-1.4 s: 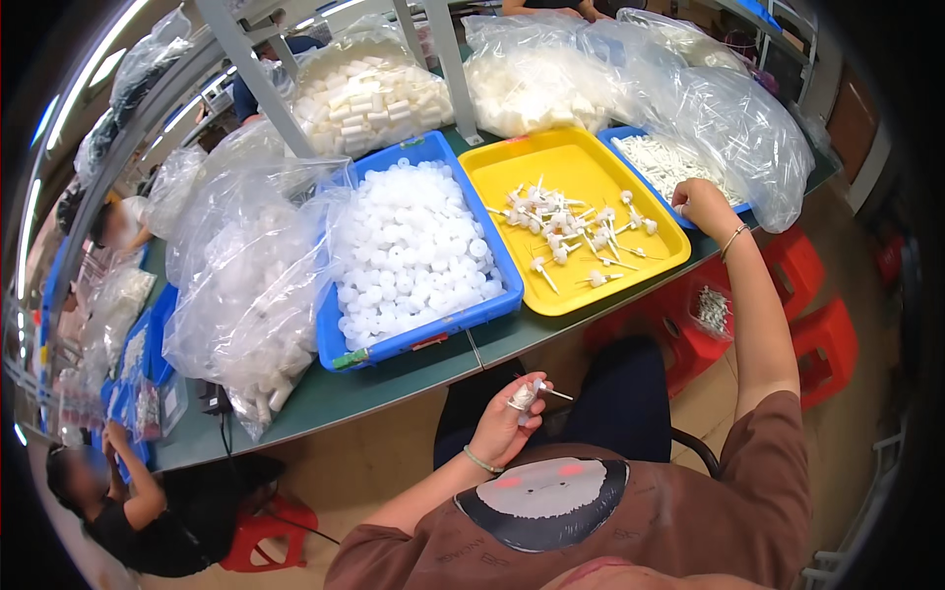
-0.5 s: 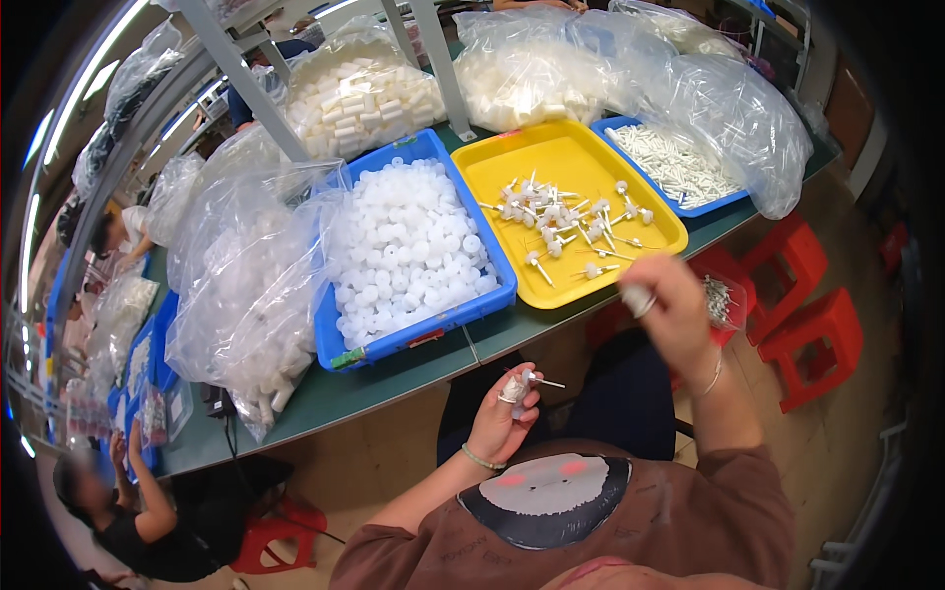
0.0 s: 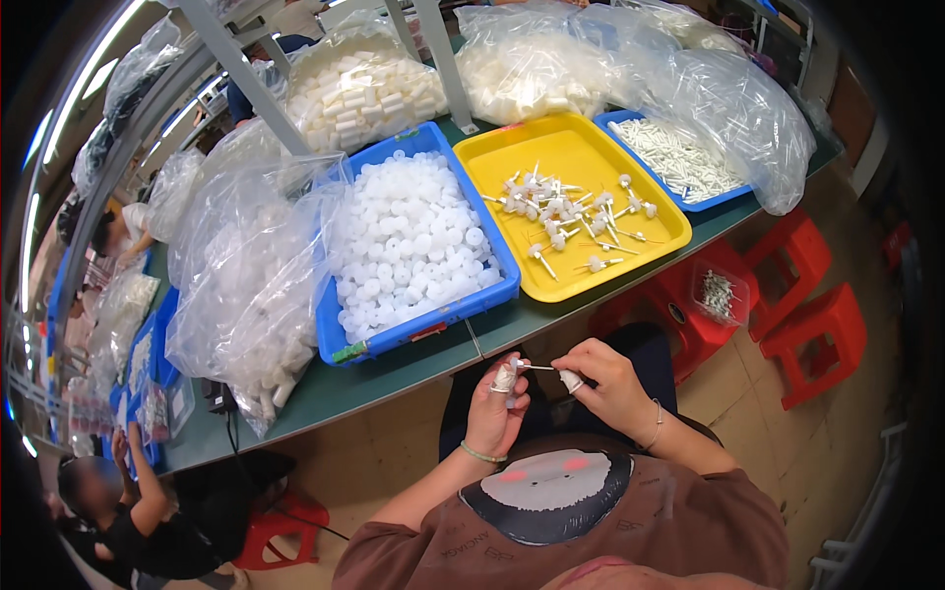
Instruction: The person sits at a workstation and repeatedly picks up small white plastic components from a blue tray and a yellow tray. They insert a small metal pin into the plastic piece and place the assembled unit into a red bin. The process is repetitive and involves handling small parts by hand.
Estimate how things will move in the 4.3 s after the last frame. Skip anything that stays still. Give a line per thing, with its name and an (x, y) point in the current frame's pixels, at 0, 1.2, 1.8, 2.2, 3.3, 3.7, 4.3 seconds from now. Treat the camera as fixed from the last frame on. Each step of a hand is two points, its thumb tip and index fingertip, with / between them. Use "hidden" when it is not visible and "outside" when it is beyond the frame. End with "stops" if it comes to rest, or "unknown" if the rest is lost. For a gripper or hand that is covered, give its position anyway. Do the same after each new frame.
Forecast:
white plastic cap with metal pin: (524, 366) (537, 370) (570, 295) hidden hidden hidden hidden
handful of white plastic caps: (511, 400) hidden (528, 413) (538, 414) (524, 410) stops
metal pin with white end: (638, 236) (638, 236) (638, 236) hidden hidden (550, 371) (545, 376)
left hand: (506, 370)/(517, 355) (529, 379)/(534, 359) (533, 380)/(543, 359) (541, 391)/(564, 380) (522, 382)/(535, 361) (520, 379)/(532, 355) (528, 383)/(537, 362)
right hand: (571, 380)/(561, 365) (561, 370)/(559, 360) (594, 300)/(591, 286) (609, 249)/(598, 242) (631, 216)/(621, 205) (569, 383)/(563, 368) (557, 388)/(550, 367)

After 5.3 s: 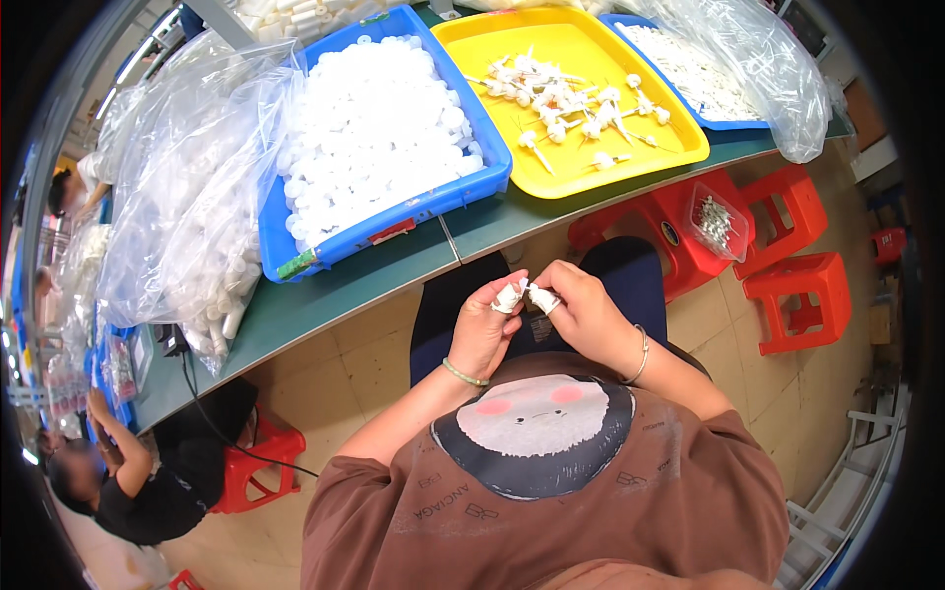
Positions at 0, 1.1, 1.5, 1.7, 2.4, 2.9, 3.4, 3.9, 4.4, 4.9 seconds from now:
round white plastic cap: (524, 286) (503, 293) (493, 291) (503, 292) (510, 288) (508, 289) (512, 288) (515, 288) (497, 279) (506, 285)
metal pin with white end: hidden (525, 301) (515, 298) (526, 299) (531, 295) (529, 294) (533, 294) (537, 295) (524, 281) (531, 288)
left hand: (515, 291)/(524, 274) (484, 284)/(503, 273) (476, 284)/(495, 271) (487, 284)/(503, 273) (488, 279)/(506, 271) (489, 281)/(507, 271) (490, 283)/(508, 273) (496, 282)/(514, 272) (473, 278)/(494, 264) (485, 284)/(502, 272)
right hand: (547, 305)/(540, 284) (685, 106)/(685, 101) (670, 103)/(675, 98) (679, 103)/(681, 99) (689, 106)/(688, 101) (698, 95)/(688, 81) (700, 95)/(693, 88) (712, 84)/(705, 77) (567, 287)/(562, 273) (561, 297)/(556, 286)

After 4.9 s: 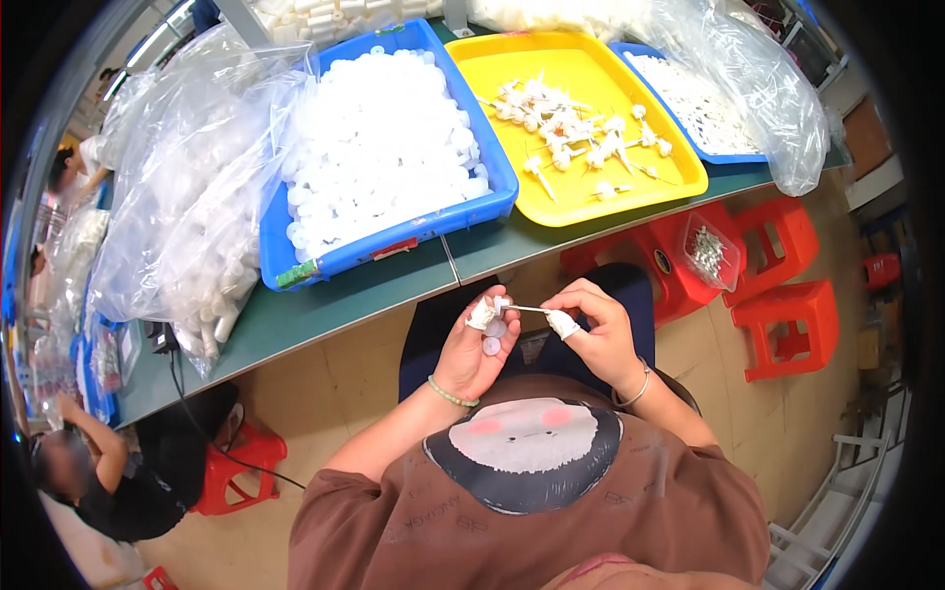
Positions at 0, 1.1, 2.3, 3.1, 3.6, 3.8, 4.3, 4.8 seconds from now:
metal pin with white end: (648, 171) hidden (666, 174) (545, 309) (551, 318) (548, 318) (544, 316) (539, 314)
left hand: (480, 302)/(498, 291) (508, 309)/(529, 293) (508, 308)/(526, 288) (503, 310)/(523, 290) (513, 318)/(525, 297) (514, 316)/(524, 298) stops
right hand: (555, 319)/(551, 308) (622, 169)/(619, 146) (674, 181)/(659, 167) (561, 325)/(558, 311) (548, 327)/(547, 308) (545, 330)/(542, 309) (541, 322)/(542, 308) (528, 325)/(531, 313)

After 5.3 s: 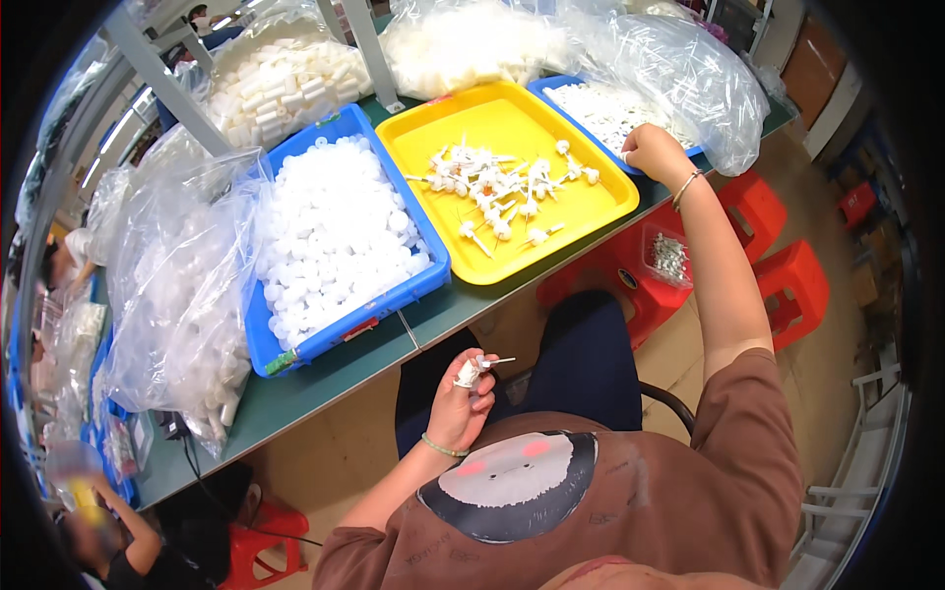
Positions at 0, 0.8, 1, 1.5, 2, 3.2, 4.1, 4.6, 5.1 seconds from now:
thin white plastic sleeve: hidden hidden (613, 140) (513, 350) (508, 354) hidden hidden hidden hidden
left hand: (470, 363)/(479, 356) (467, 358)/(476, 346) (461, 357)/(470, 350) (460, 363)/(467, 348) (466, 361)/(468, 350) (495, 370)/(511, 362) (561, 576)/(612, 566) (580, 558)/(624, 549) (590, 561)/(634, 552)
right hand: (629, 155)/(629, 150) (632, 142)/(628, 139) (621, 132)/(619, 126) (527, 355)/(516, 341) (525, 362)/(513, 348) (534, 228)/(533, 208) (648, 246)/(649, 243) (658, 254)/(665, 245) (664, 255)/(670, 246)

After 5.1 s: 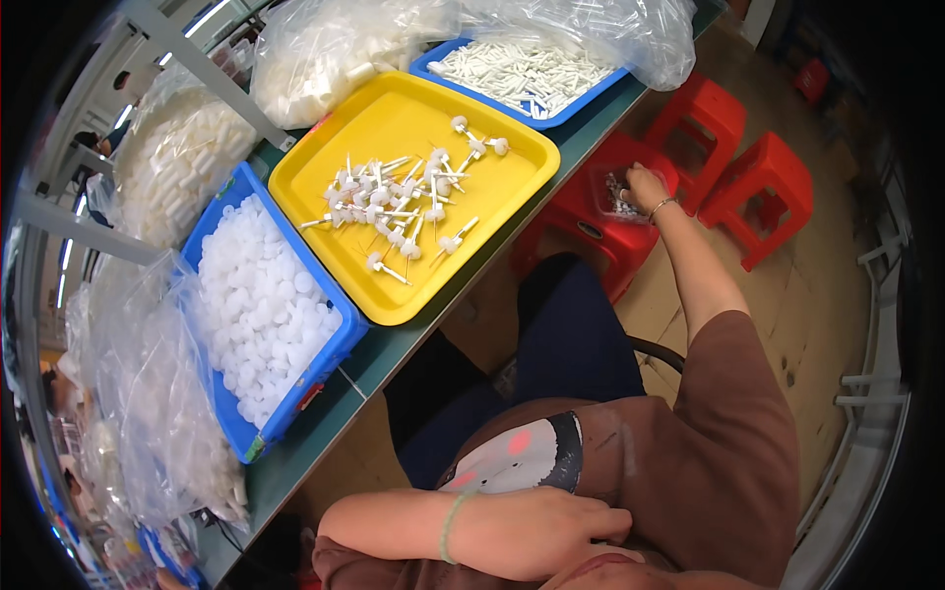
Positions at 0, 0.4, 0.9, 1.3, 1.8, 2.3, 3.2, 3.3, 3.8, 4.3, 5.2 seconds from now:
bunch of metal pins: hidden hidden hidden hidden hidden hidden (640, 151) (641, 149) (698, 134) (429, 192) (448, 224)
pile of assembled white caps with pins: (385, 198) (385, 198) (385, 198) (385, 198) (374, 174) (352, 160) stops
left hand: (579, 581)/(628, 564) (503, 491)/(528, 496) (479, 408)/(493, 398) (420, 280)/(458, 245) (376, 229)/(407, 209) (419, 202)/(463, 179) (362, 247)/(380, 236) (350, 232)/(374, 215) (407, 421)/(441, 387) (483, 426)/(502, 406) (470, 382)/(484, 368)
right hand: (624, 193)/(629, 181) (623, 193)/(626, 184) (622, 184)/(621, 177) (621, 177)/(626, 172) (629, 184)/(629, 172) (630, 180)/(631, 171) (637, 152)/(643, 142) (641, 148)/(647, 140) (687, 124)/(692, 118) (433, 184)/(421, 170) (459, 186)/(453, 183)

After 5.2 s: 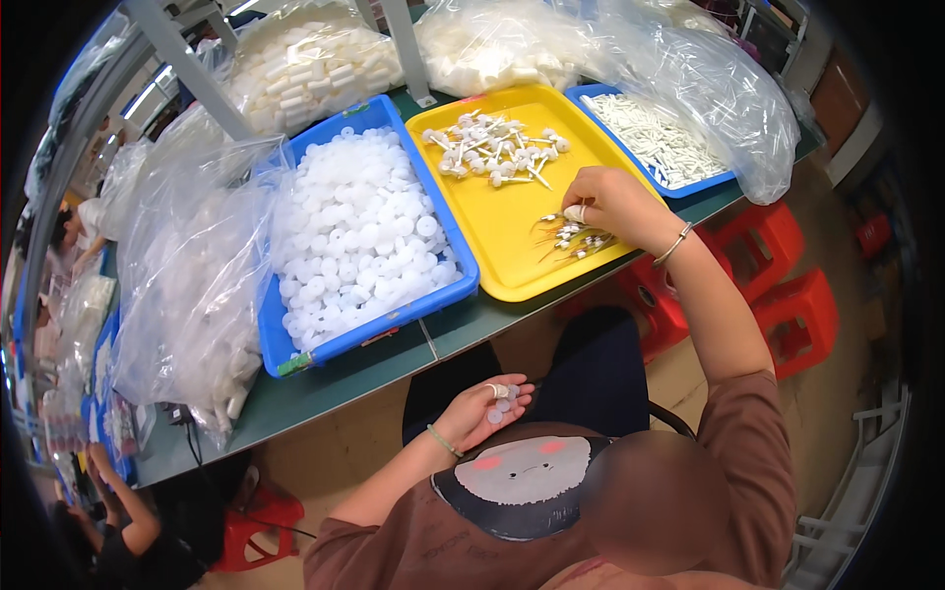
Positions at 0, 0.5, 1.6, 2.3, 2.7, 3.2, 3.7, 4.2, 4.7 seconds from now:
round white plastic cap: hidden hidden (520, 387) hidden hidden hidden (508, 374) stops
handful of white plastic caps: (499, 410) (524, 413) (514, 401) hidden hidden (504, 395) (495, 401) (493, 404) (491, 409)
metal pin with white end: hidden (553, 211) (531, 384) (536, 358) (532, 363) (527, 369) (522, 375) (529, 375) (536, 375)
left hand: (510, 385)/(524, 377) (533, 390)/(551, 379) (518, 367)/(534, 352) (517, 370)/(525, 362) (526, 381)/(536, 375) (499, 366)/(518, 356) (492, 374)/(509, 356) (492, 373)/(504, 368) (497, 377)/(499, 370)
right hand: (582, 210)/(576, 205) (566, 213)/(565, 205) (551, 367)/(545, 367) (550, 366)/(539, 352) (542, 377)/(536, 371) (543, 366)/(543, 362) (530, 385)/(532, 374) stops

